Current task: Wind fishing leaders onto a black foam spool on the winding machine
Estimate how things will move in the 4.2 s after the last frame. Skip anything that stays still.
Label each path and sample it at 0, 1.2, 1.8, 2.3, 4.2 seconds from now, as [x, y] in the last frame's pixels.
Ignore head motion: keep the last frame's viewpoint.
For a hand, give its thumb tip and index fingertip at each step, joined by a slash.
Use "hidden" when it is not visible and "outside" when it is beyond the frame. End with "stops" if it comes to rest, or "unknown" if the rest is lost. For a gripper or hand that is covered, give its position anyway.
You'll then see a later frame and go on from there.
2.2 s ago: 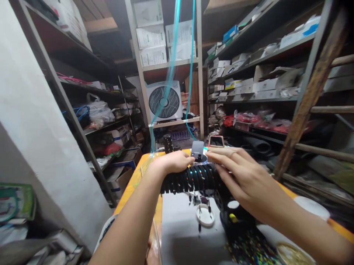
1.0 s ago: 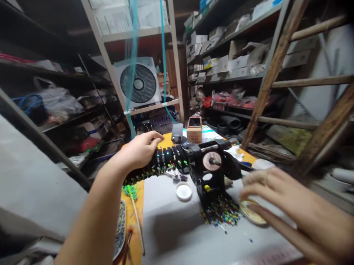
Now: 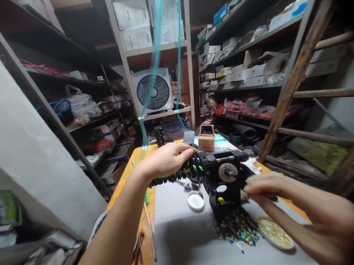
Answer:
left hand: [196, 150]/[199, 156] [182, 152]/[183, 161] [182, 152]/[185, 161] [182, 152]/[185, 161] [185, 151]/[191, 155]
right hand: [261, 199]/[252, 196] [195, 159]/[191, 158] [196, 159]/[190, 159] [197, 161]/[191, 162] [222, 205]/[206, 199]

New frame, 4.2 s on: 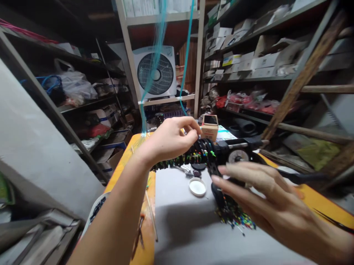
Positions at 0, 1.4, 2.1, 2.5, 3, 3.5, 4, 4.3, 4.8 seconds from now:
left hand: [197, 133]/[203, 138] [184, 162]/[187, 136] [186, 163]/[188, 146] [184, 163]/[187, 145] stops
right hand: [234, 190]/[219, 184] [253, 180]/[243, 174] [200, 144]/[194, 144] [200, 145]/[194, 142] [201, 148]/[195, 149] [203, 153]/[195, 154] [203, 153]/[197, 155] [204, 154]/[196, 157] [203, 157]/[197, 150]

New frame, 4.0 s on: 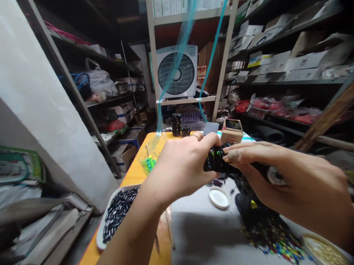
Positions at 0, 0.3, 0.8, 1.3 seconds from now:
right hand: [241, 161]/[235, 163] [242, 162]/[233, 164] [237, 166]/[233, 156] [257, 173]/[273, 159]

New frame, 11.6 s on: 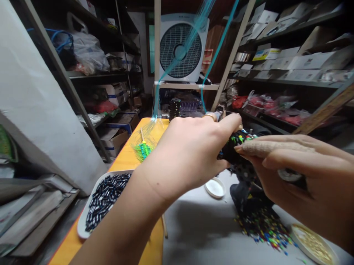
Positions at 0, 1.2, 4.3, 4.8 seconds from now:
black foam spool: [225, 149] [226, 150] [212, 147] [236, 142]
left hand: [219, 154]/[227, 135] [218, 153]/[227, 135] [248, 167]/[263, 137] [258, 163]/[259, 136]
right hand: [254, 163]/[254, 171] [245, 152]/[240, 151] unknown

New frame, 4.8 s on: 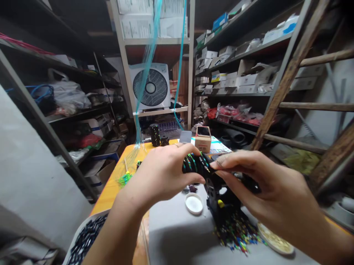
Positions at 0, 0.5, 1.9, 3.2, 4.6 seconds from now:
left hand: [201, 179]/[198, 158] [200, 177]/[198, 159] [192, 181]/[198, 158] [190, 180]/[192, 152] [188, 174]/[187, 156]
right hand: [224, 174]/[224, 168] [221, 169]/[219, 167] [221, 168]/[216, 174] [267, 222]/[251, 213] [241, 192]/[229, 192]

